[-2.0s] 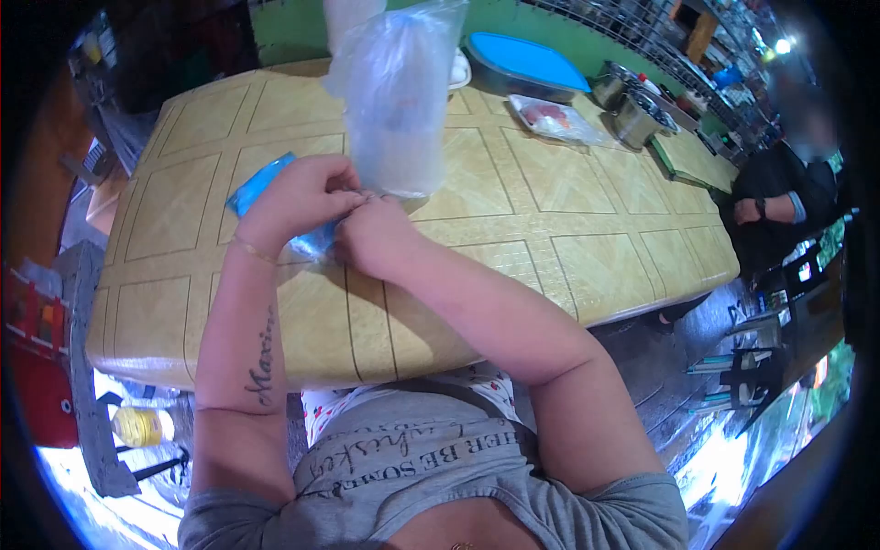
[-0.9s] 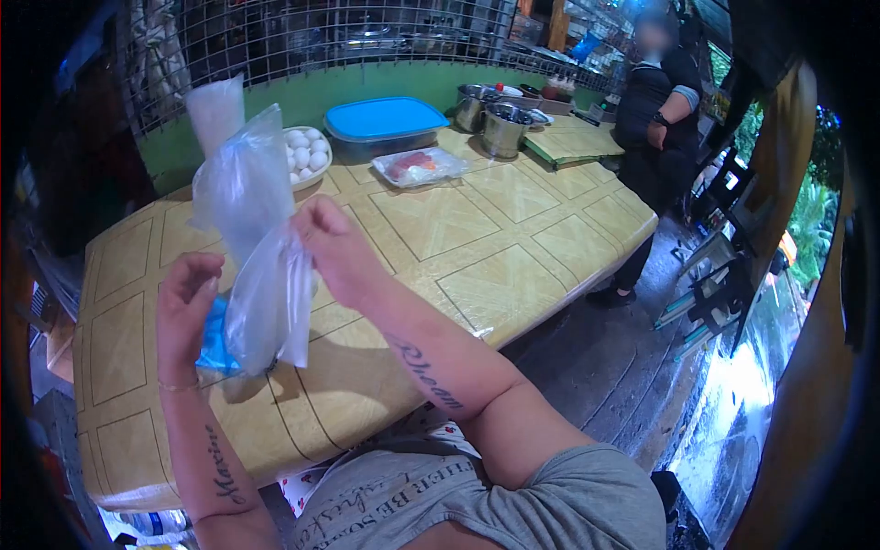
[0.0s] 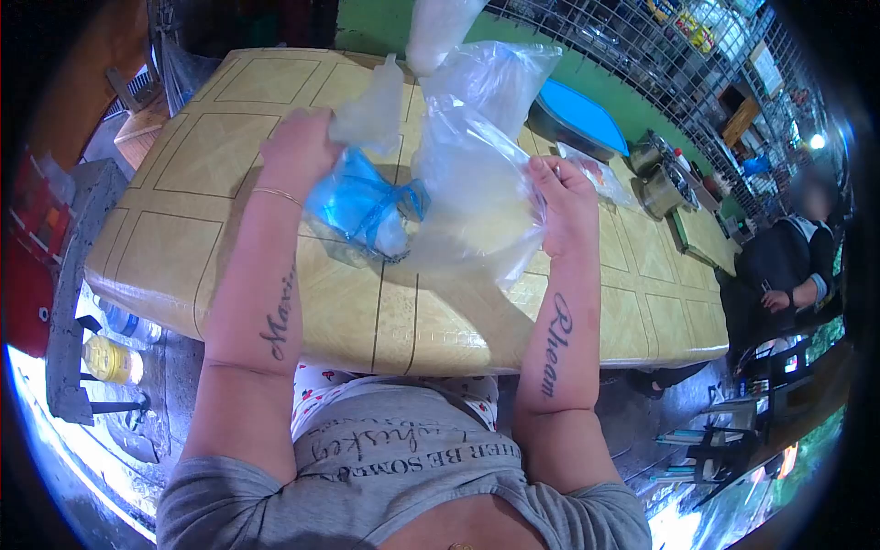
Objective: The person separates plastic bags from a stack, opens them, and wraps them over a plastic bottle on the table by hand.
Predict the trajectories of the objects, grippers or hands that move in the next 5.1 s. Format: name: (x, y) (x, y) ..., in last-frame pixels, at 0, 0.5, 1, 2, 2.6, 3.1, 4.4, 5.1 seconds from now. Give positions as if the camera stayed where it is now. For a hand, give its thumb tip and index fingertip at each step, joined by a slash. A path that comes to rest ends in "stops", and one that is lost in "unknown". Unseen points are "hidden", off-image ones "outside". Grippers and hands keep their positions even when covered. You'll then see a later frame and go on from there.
clear plastic bag: (474, 199) (516, 159) (470, 167) (489, 291) (542, 55) (471, 121) (485, 116) (485, 116)
left hand: (328, 142)/(322, 113) (440, 157)/(426, 158) (468, 175)/(458, 169) (529, 221)/(515, 159) outside (424, 187)/(430, 162) (409, 152)/(409, 133) (371, 126)/(364, 123)
right hand: (534, 157)/(527, 164) (613, 157)/(594, 153) (557, 167)/(576, 166) (513, 288)/(515, 267) (630, 81)/(611, 52) (494, 173)/(487, 162) (634, 545)/(595, 537) (519, 528)/(502, 500)

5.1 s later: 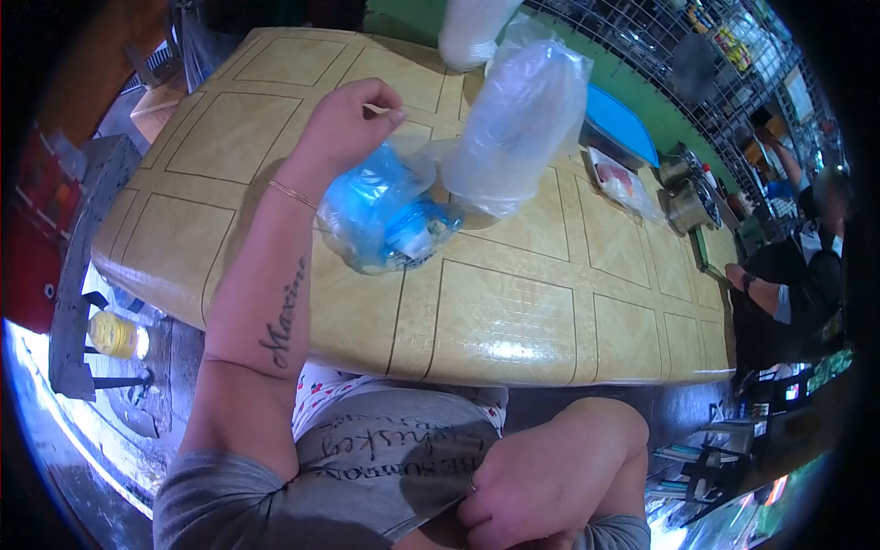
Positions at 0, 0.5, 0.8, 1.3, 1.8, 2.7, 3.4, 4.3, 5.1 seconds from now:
clear plastic bag: (424, 162) (425, 162) (411, 139) (468, 195) (469, 161) (499, 155) (451, 154) (485, 171) (567, 195)
left hand: (402, 118)/(394, 113) (415, 180)/(388, 169) (421, 120)/(405, 136) (470, 187)/(449, 183) (408, 98)/(398, 108) (425, 108)/(413, 115) (364, 69)/(360, 79) (510, 201)/(505, 161) (531, 49)/(520, 64)
right hand: outside/(512, 528) outside/(495, 523) (440, 390)/(441, 371) (466, 238)/(480, 220) (520, 211)/(523, 201) (565, 180)/(573, 173) (523, 190)/(519, 191) (579, 175)/(556, 182) (705, 185)/(689, 126)

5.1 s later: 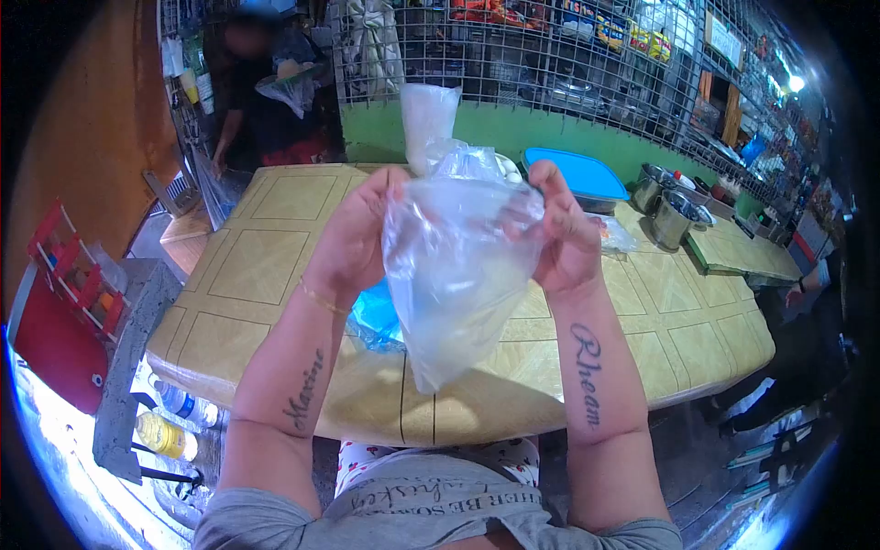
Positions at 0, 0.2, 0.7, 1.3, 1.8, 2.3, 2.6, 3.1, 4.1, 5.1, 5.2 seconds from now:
clear plastic bag: (454, 268) (473, 224) (464, 199) (464, 217) (445, 226) (435, 224) (433, 224) (431, 221) (460, 219) stops
blue pack of plastic bags: (378, 316) (378, 316) (378, 316) (378, 316) (378, 316) (378, 316) (378, 316) (378, 316) (378, 316) (375, 297) (375, 298)
green plate with rice: (291, 80) (291, 80) (291, 80) (291, 80) (291, 80) (450, 142) (528, 182) (700, 260) (702, 316) stops
left hand: (404, 186)/(404, 197) (394, 134)/(404, 134) (429, 231)/(437, 218) (422, 264)/(409, 238) (444, 276)/(419, 216) (443, 280)/(428, 227) (435, 280)/(426, 231) (437, 276)/(424, 233) (454, 276)/(426, 219) (414, 337)/(410, 312) (414, 336)/(410, 312)
right hand: (555, 213)/(539, 174) (573, 147)/(553, 115) (514, 217)/(505, 210) (505, 229)/(498, 226) (500, 174)/(470, 181) (487, 152)/(479, 147) (557, 193)/(555, 183) (710, 290)/(712, 283) (496, 278)/(516, 220) (520, 227)/(537, 215) (555, 209)/(580, 198)

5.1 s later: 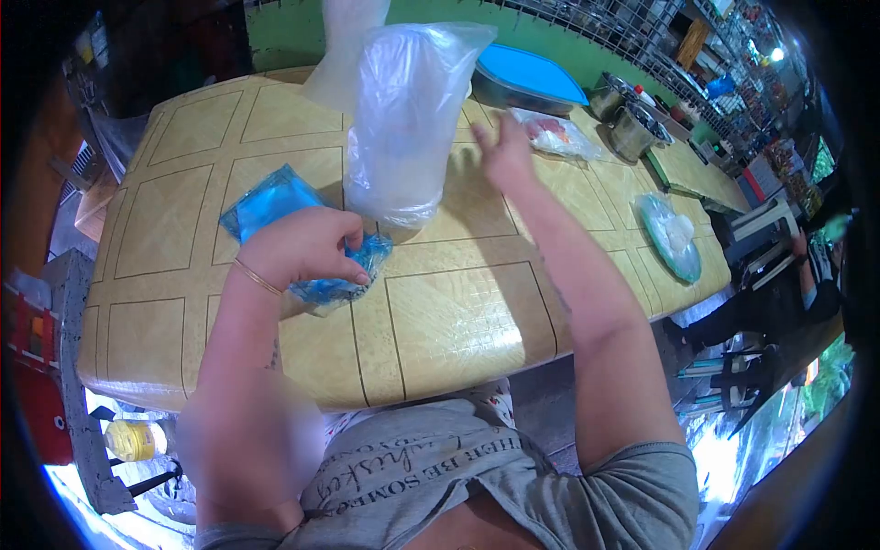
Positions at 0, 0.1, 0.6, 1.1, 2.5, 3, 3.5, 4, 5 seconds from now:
left hand: (360, 282)/(348, 249) (359, 280)/(348, 247) (363, 280)/(350, 247) (361, 254)/(354, 238) (347, 236)/(338, 222) (354, 284)/(355, 249) (348, 261)/(336, 237) (272, 344)/(230, 252) unknown
right hand: (477, 128)/(497, 114) (518, 108)/(547, 98) (482, 103)/(505, 94) (490, 102)/(492, 100) (363, 274)/(359, 266) (384, 273)/(384, 269) (377, 225)/(383, 248) (395, 241)/(405, 235) (558, 504)/(471, 443)

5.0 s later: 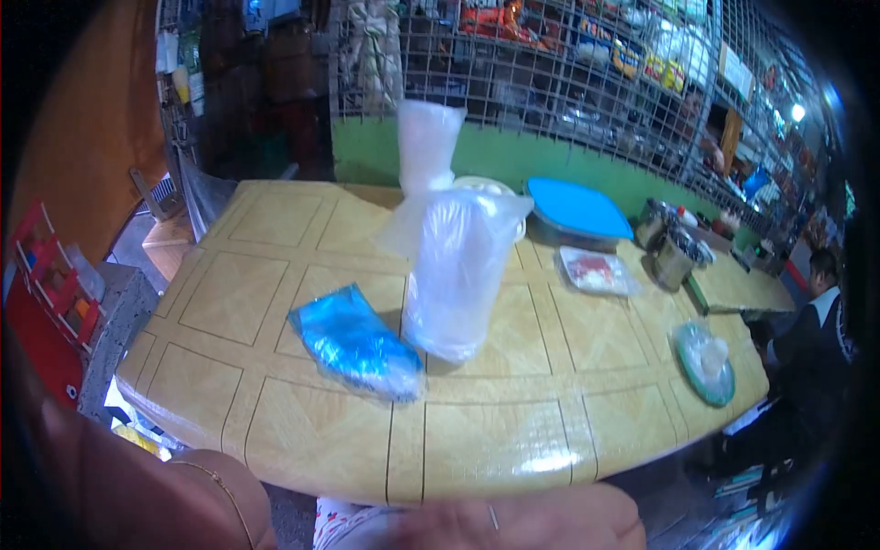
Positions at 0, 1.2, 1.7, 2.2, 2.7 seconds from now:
right hand: outside/(448, 526) (528, 542)/(543, 501) (509, 538)/(524, 502) (478, 544)/(490, 516) (451, 539)/(466, 518)

